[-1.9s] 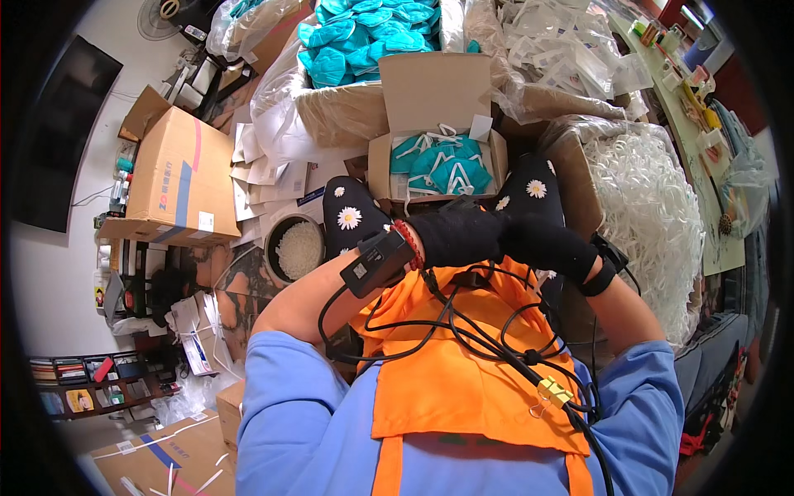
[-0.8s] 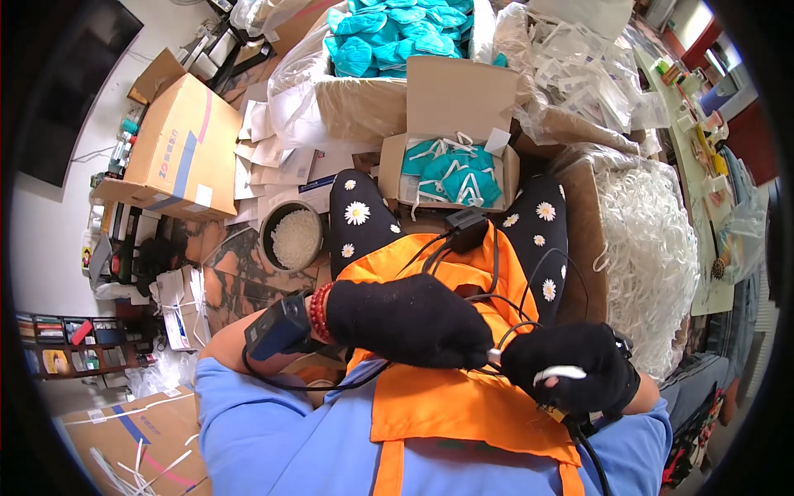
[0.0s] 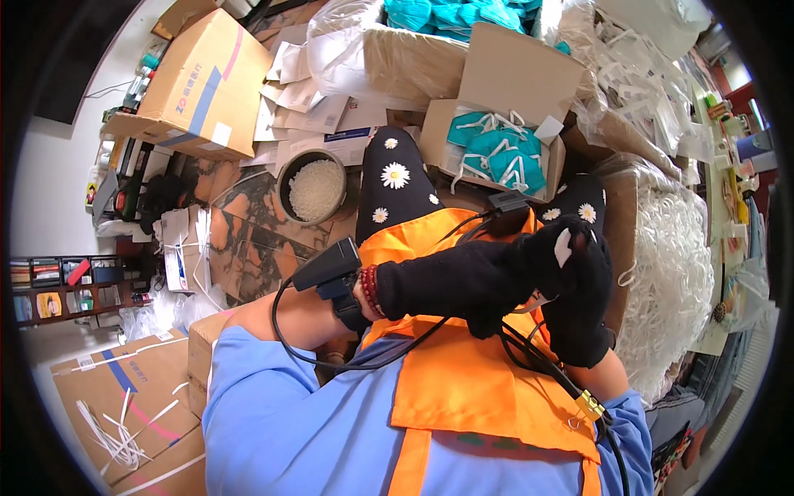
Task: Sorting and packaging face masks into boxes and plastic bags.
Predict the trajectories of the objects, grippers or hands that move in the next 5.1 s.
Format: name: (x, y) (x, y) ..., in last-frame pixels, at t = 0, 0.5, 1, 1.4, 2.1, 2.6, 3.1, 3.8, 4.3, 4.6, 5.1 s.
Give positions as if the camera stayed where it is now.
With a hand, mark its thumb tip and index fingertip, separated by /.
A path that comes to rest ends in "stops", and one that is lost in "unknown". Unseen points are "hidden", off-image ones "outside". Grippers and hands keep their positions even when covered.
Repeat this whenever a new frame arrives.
bunch of white elastic straps: (561, 252) (565, 263) (561, 343) (546, 371) hidden hidden hidden hidden hidden hidden hidden
stack of teal face masks: (509, 165) (509, 165) (509, 165) (509, 165) (509, 165) (509, 165) (509, 165) (509, 165) (517, 176) (520, 160) (536, 147)
left hand: (528, 287)/(529, 288) (535, 298)/(554, 284) (493, 356)/(490, 346) (452, 370)/(448, 359) (301, 183)/(293, 173) (454, 160)/(437, 152) (450, 176)/(449, 170) (478, 149)/(473, 133) (479, 157)/(474, 145) (488, 114)/(491, 103) (505, 113)/(521, 127)
right hand: (578, 239)/(547, 239) (566, 257)/(551, 254) (616, 314)/(601, 321) (642, 316)/(627, 293) (720, 282)/(731, 269) (714, 234)/(719, 213) (521, 173)/(531, 147) (541, 182)/(534, 169) (551, 199)/(548, 181) (559, 178)/(558, 162) (556, 156)/(562, 145)

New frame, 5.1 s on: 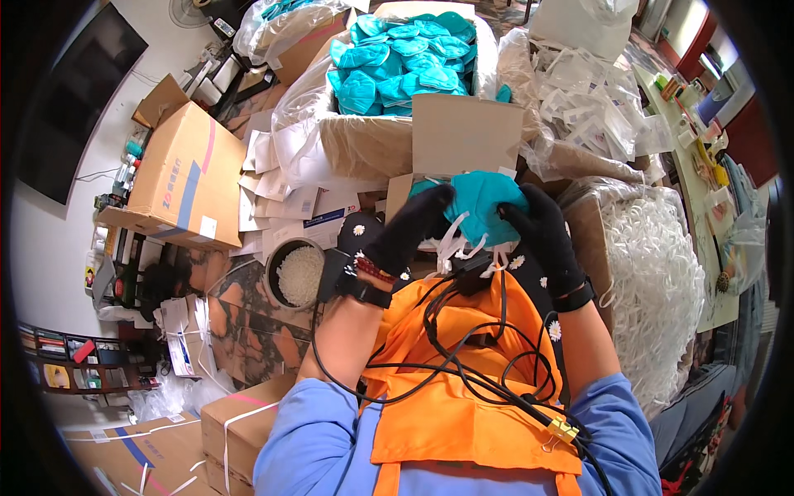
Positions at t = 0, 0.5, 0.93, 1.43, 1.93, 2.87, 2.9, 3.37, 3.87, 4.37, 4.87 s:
stack of teal face masks: (484, 207) (497, 220) (495, 216) (484, 212) (500, 240) (502, 212) (499, 210) (489, 215) (476, 183) (410, 96) (410, 96)
bunch of white elastic straps: (469, 249) (478, 272) (507, 267) hidden hidden (514, 273) (513, 270) (503, 293) (591, 236) (525, 231) (534, 233)
left hand: (445, 186)/(466, 192) (488, 226)/(503, 222) (476, 238)/(484, 231) (481, 235)/(482, 238) (511, 274)/(510, 256) (492, 232)/(497, 223) (499, 236)/(502, 226) (494, 245)/(494, 230) (484, 198)/(480, 202) (495, 117)/(525, 141) (521, 256)/(533, 250)
right hand: (503, 211)/(509, 198) (518, 216)/(514, 199) (533, 206)/(539, 184) (485, 249)/(484, 264) (562, 225)/(555, 216) (534, 225)/(526, 227) (532, 226)/(523, 228) (525, 249)/(512, 252) (612, 221)/(604, 222) (540, 213)/(530, 218) (570, 185)/(554, 181)

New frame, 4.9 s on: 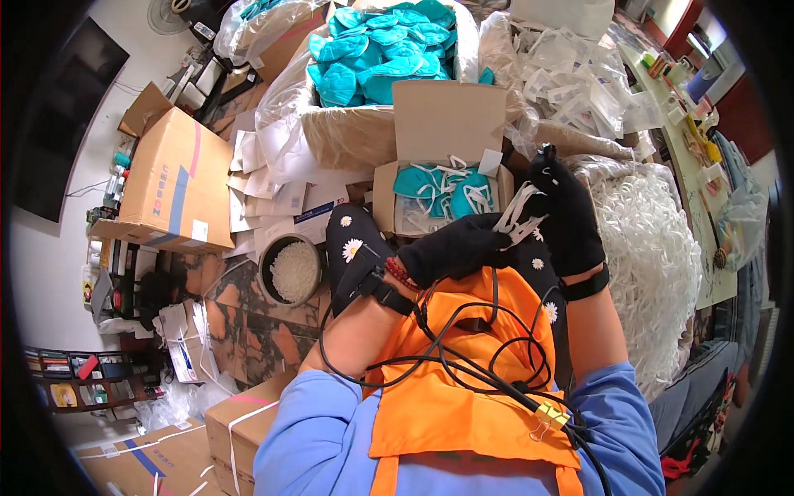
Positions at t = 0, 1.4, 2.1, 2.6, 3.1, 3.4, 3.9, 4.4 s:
bunch of white elastic straps: (520, 213) (500, 204) (522, 244) (514, 262) (503, 284) (535, 325) (509, 401) hidden
left hand: (508, 238)/(521, 231) (486, 223)/(490, 223) (505, 254)/(507, 265) (511, 275)/(523, 255) (489, 298)/(491, 298) (500, 345)/(515, 330) (421, 392)/(422, 382) (280, 279)/(277, 271)
right hand: (554, 162)/(538, 160) (597, 181)/(589, 164) (597, 187)/(597, 161) (485, 284)/(481, 213) (509, 293)/(498, 297) (537, 334)/(516, 342) (579, 417)/(577, 404) (704, 231)/(701, 213)

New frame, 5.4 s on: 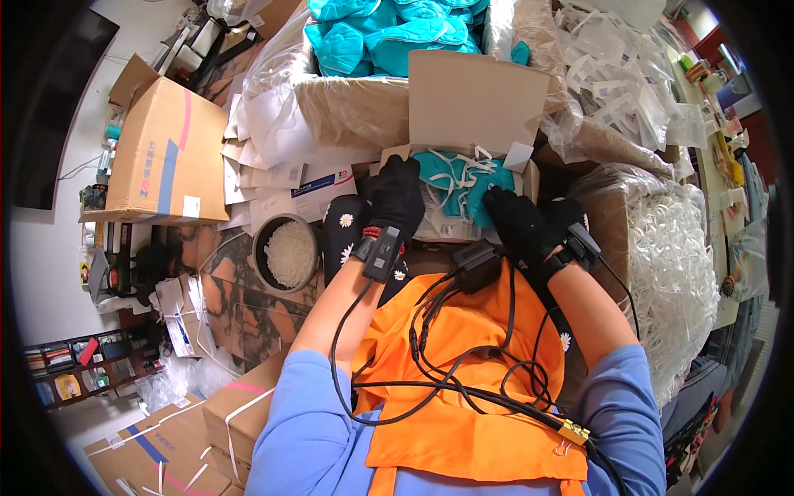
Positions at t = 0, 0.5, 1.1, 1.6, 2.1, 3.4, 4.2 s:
second stack of teal face masks: (485, 198) (541, 195) (520, 202) (547, 212) (538, 228) (491, 229) (522, 230)
bunch of white elastic straps: hidden hidden hidden hidden (486, 241) (495, 273) (480, 272)
left hand: (417, 179)/(413, 170) (420, 181)/(414, 175) (491, 248)/(495, 236) (490, 245)/(491, 236) (466, 210)/(473, 191) (473, 246)/(477, 228) (478, 227)/(486, 200)
right hand: (501, 215)/(491, 198) (551, 192)/(550, 186) (553, 201)/(551, 194) (576, 209)/(578, 188) (566, 226)/(557, 204) (557, 230)/(547, 209) (560, 216)/(545, 207)

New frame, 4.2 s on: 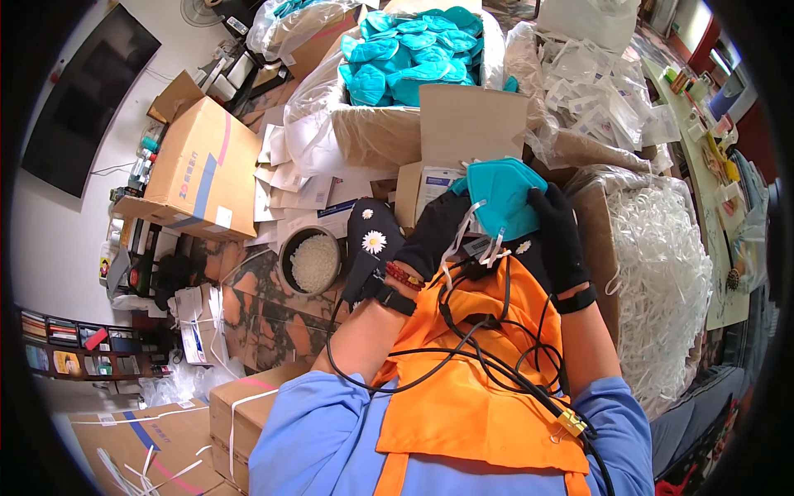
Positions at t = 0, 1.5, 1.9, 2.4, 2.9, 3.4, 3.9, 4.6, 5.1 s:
second stack of teal face masks: (504, 198) (492, 206) (493, 207) (531, 221) (526, 192) (494, 197) (501, 222) (411, 69) hidden
bunch of white elastic straps: (478, 244) (486, 260) (528, 234) (595, 220) (512, 266) (500, 272) (530, 247) (520, 240) (535, 225)
left hand: (473, 205)/(479, 188) (496, 222)/(498, 229) (509, 253)/(517, 228) (538, 253)/(524, 275) (498, 204)/(530, 239) (493, 218)/(494, 205) (507, 237)/(506, 222) (441, 45)/(460, 63) (522, 243)/(528, 237)
right hand: (536, 192)/(526, 190) (499, 242)/(494, 260) (533, 221)/(535, 197) (617, 194)/(612, 185) (548, 206)/(539, 208) (507, 243)/(495, 240) (561, 224)/(556, 211) (521, 232)/(513, 241) (567, 172)/(550, 169)

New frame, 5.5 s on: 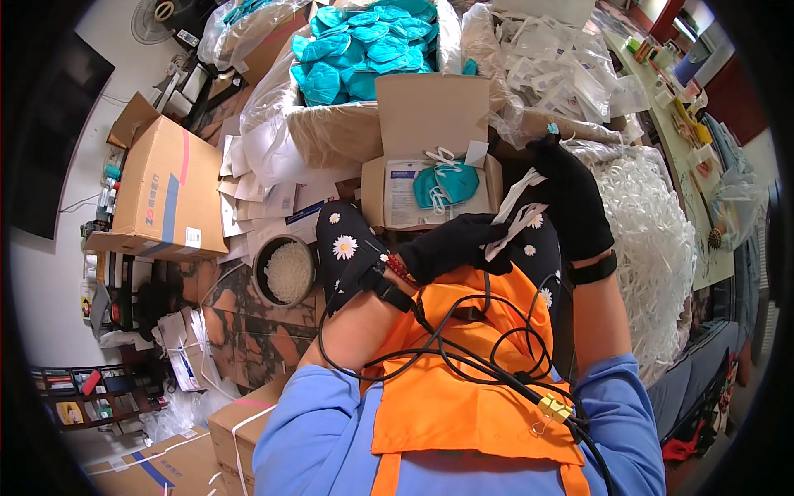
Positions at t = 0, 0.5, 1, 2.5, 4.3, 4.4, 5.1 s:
bunch of white elastic straps: (519, 213) (524, 224) (520, 216) (484, 273) hidden hidden hidden
left hand: (506, 224)/(514, 240) (509, 248)/(509, 259) (515, 259)/(515, 262) (480, 284)/(476, 282) (275, 272)/(264, 264) (275, 268)/(266, 261) (430, 198)/(416, 197)
right hand: (549, 154)/(530, 147) (545, 164)/(534, 151) (541, 151)/(523, 158) (479, 297)/(469, 268) (704, 232)/(709, 223) (705, 234)/(711, 225) (467, 195)/(463, 189)

